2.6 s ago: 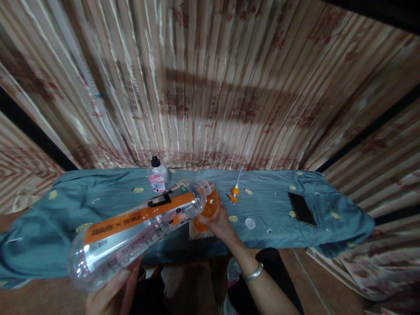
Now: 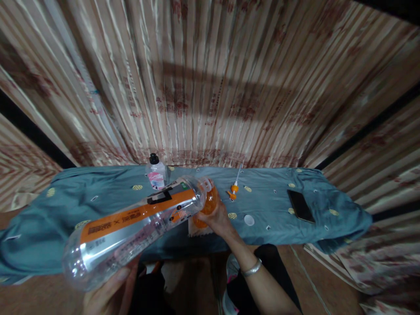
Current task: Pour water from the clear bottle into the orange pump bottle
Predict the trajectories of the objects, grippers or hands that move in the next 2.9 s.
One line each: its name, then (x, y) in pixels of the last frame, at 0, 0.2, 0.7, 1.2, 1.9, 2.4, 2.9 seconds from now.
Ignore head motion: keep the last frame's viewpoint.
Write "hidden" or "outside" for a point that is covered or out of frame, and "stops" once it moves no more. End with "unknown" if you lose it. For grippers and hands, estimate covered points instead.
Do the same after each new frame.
clear water bottle with orange and silver label: (132, 230) (132, 231) (131, 231) (132, 231) (131, 231) (132, 231) (141, 228)

